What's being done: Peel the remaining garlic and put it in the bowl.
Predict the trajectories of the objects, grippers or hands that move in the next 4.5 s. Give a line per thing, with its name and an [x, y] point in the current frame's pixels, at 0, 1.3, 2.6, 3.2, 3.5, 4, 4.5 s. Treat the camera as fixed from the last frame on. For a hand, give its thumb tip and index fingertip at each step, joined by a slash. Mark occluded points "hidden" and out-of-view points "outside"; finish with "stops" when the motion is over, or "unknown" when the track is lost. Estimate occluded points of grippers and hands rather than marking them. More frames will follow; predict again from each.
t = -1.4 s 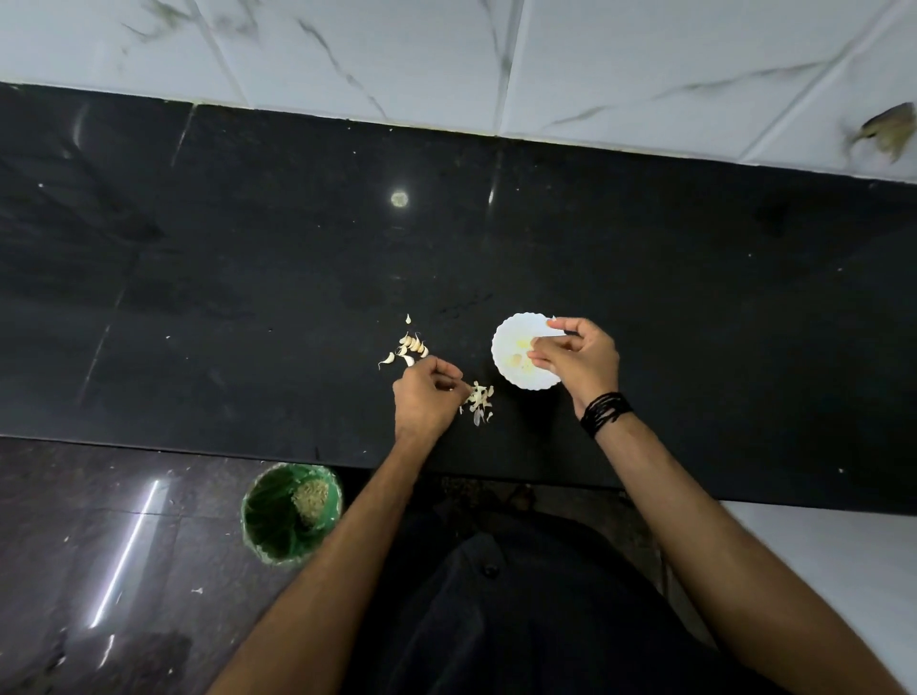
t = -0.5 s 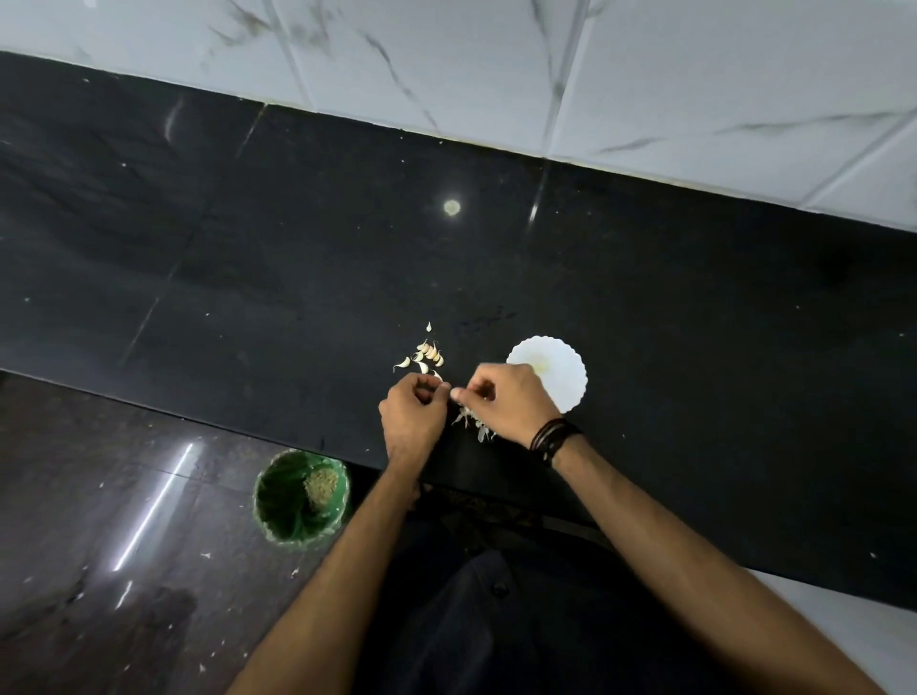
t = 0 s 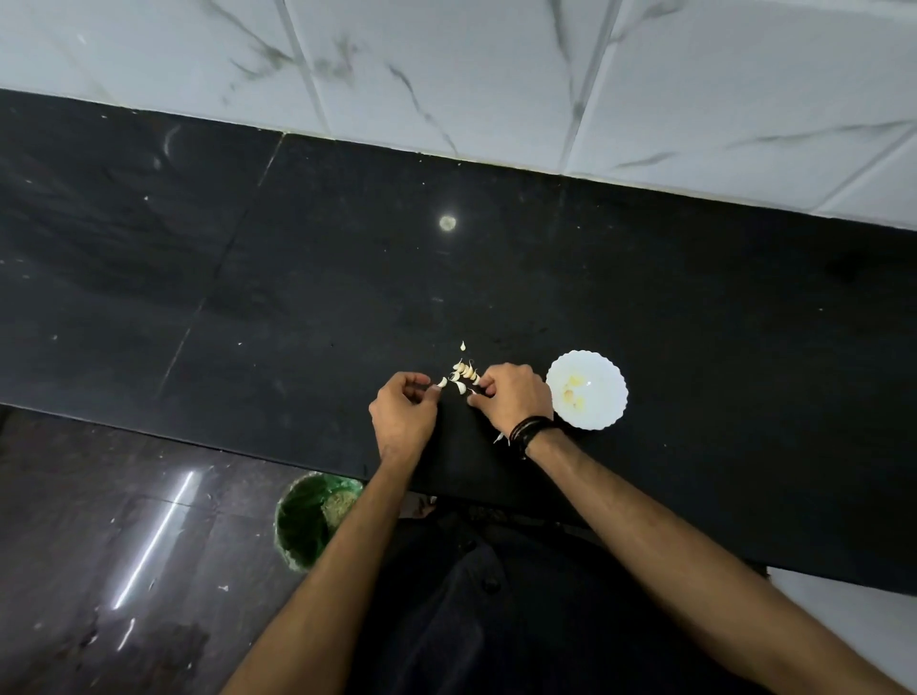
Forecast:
small garlic clove: [474, 390] [497, 394] [509, 407] [508, 404] [512, 398] stops
left hand: [435, 384]/[428, 381] [493, 395]/[466, 376] [499, 409]/[484, 383] [496, 401]/[484, 378] [501, 400]/[487, 378] [503, 402]/[478, 376] [508, 403]/[483, 382]
right hand: [469, 398]/[478, 388] [503, 395]/[502, 395] [519, 415]/[516, 373] [512, 411]/[518, 378] [511, 407]/[512, 387] [514, 404]/[513, 388] [514, 405]/[515, 396]

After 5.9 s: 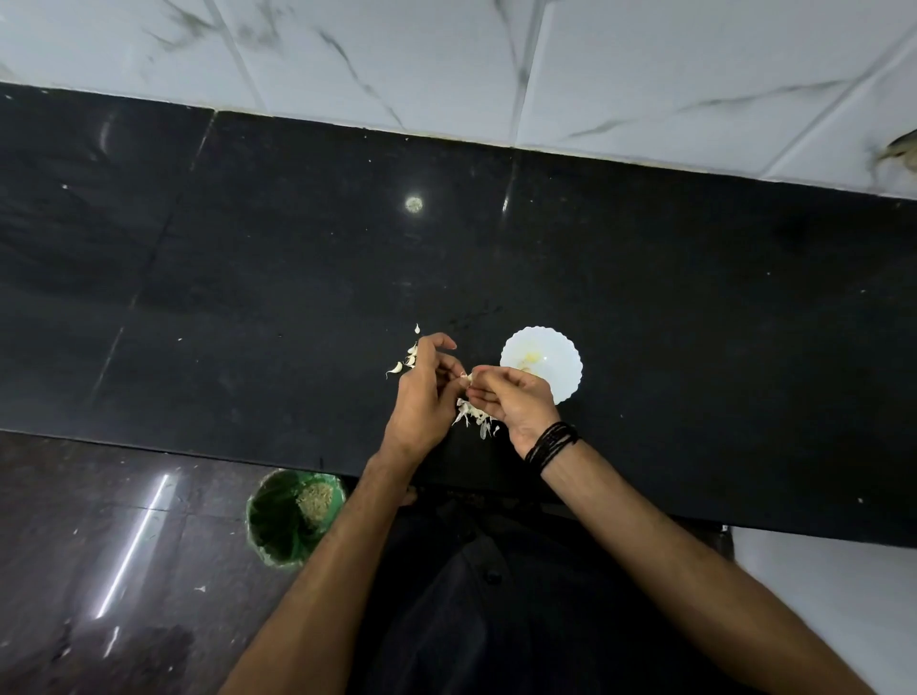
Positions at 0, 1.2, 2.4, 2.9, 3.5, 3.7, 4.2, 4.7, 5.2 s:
left hand: [460, 381]/[452, 348] [462, 372]/[458, 371] [453, 379]/[454, 380] [449, 374]/[453, 377] [447, 377]/[452, 377] [448, 374]/[450, 375] [442, 372]/[445, 373] [440, 380]/[449, 371] [467, 379]/[465, 381]

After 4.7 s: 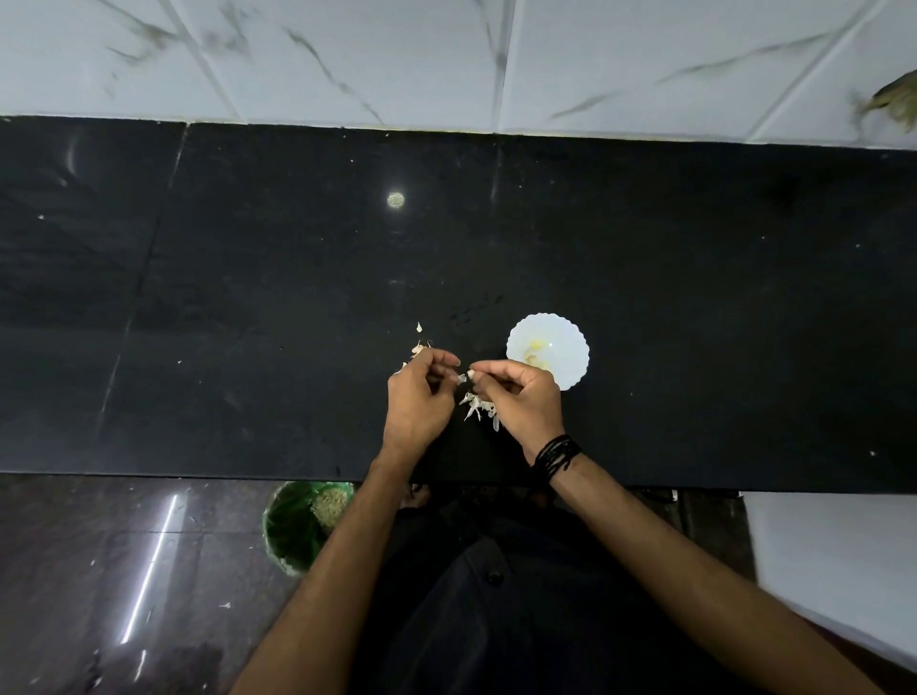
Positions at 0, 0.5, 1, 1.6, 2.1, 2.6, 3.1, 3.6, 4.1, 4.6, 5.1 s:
small garlic clove: [471, 374] [480, 375] [486, 374] [495, 381] [493, 378] [507, 374] [548, 351] hidden hidden hidden hidden
pale garlic clove: hidden hidden hidden hidden [425, 369] [425, 369] [425, 369] [425, 369] [421, 366] [425, 365] [460, 361]
left hand: [449, 378]/[457, 368] [476, 374]/[474, 376] [476, 379]/[481, 380] [493, 384]/[492, 379] [486, 379]/[489, 381] [474, 388]/[472, 381] [496, 384]/[482, 398] [472, 384]/[458, 398] [409, 387]/[407, 386] [419, 371]/[406, 367] [462, 369]/[453, 362]
right hand: [477, 377]/[474, 368] [486, 378]/[483, 371] [487, 378]/[488, 364] [496, 386]/[495, 375] [494, 385]/[492, 376] [513, 373]/[511, 370] [556, 358]/[549, 349] [472, 371]/[465, 360] [417, 373]/[431, 367] [429, 370]/[433, 365] [466, 368]/[464, 358]

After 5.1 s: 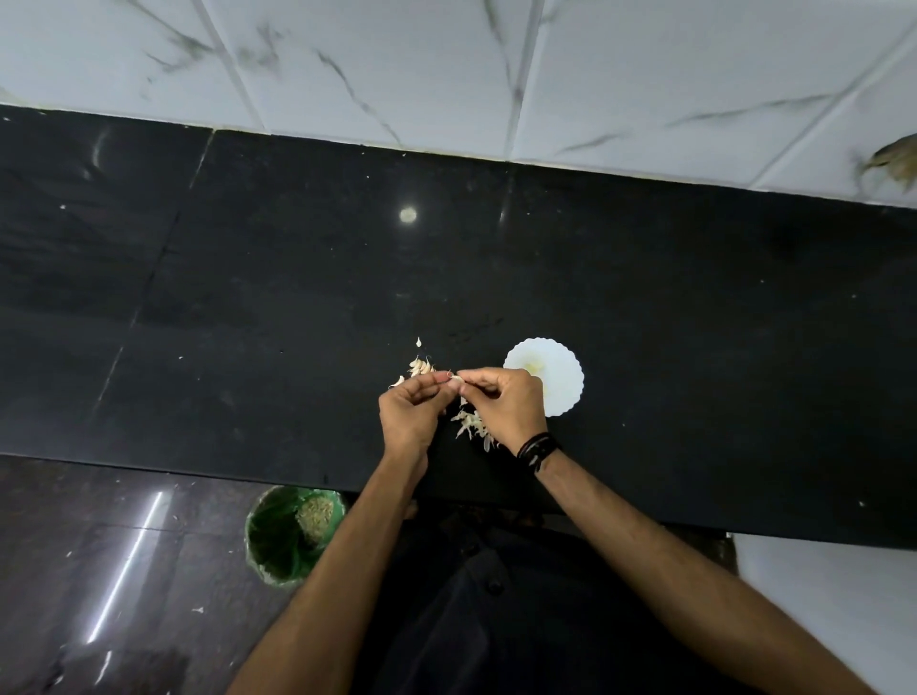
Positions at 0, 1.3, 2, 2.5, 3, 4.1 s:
pale garlic clove: [456, 378] [467, 404] [460, 394] [465, 385] [472, 385] [472, 380]
left hand: [457, 387]/[448, 378] [468, 403]/[471, 400] [463, 398]/[468, 401] [466, 389]/[464, 385] [475, 388]/[473, 385] [466, 384]/[469, 377]
right hand: [461, 385]/[460, 375] [474, 418]/[470, 407] [463, 404]/[468, 396] [472, 396]/[470, 383] [476, 396]/[475, 387] [477, 382]/[478, 376]

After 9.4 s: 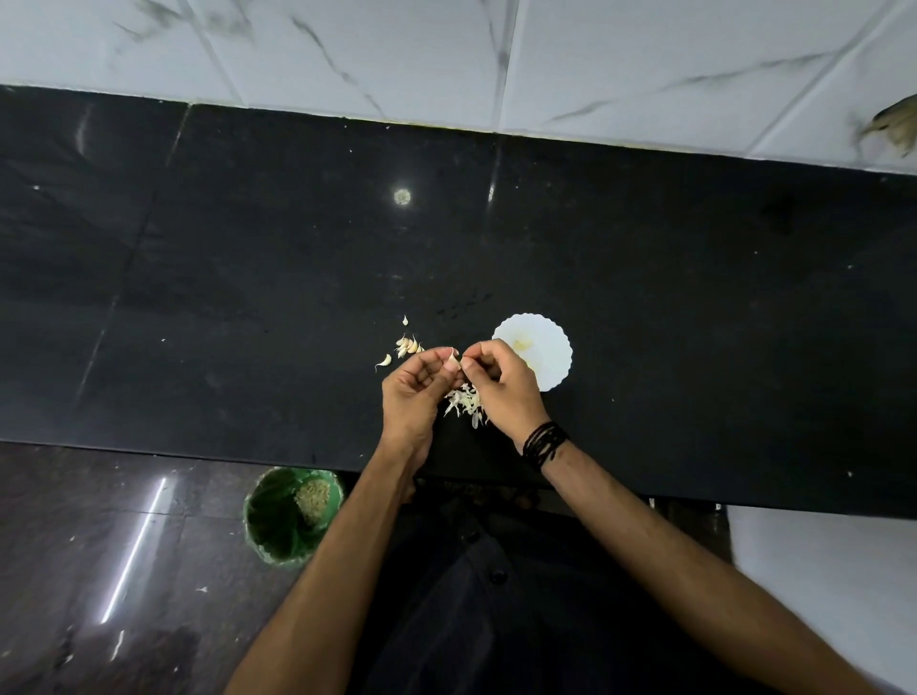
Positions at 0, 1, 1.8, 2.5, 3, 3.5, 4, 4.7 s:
pale garlic clove: [453, 361] [456, 373] [447, 366] [457, 365] [461, 378] [457, 372] [456, 369] [452, 365]
right hand: [467, 361]/[466, 358] [465, 375]/[465, 375] [474, 385]/[471, 372] [466, 371]/[467, 366] [464, 378]/[465, 377] [470, 374]/[469, 374] [460, 370]/[460, 369] [460, 364]/[464, 354]

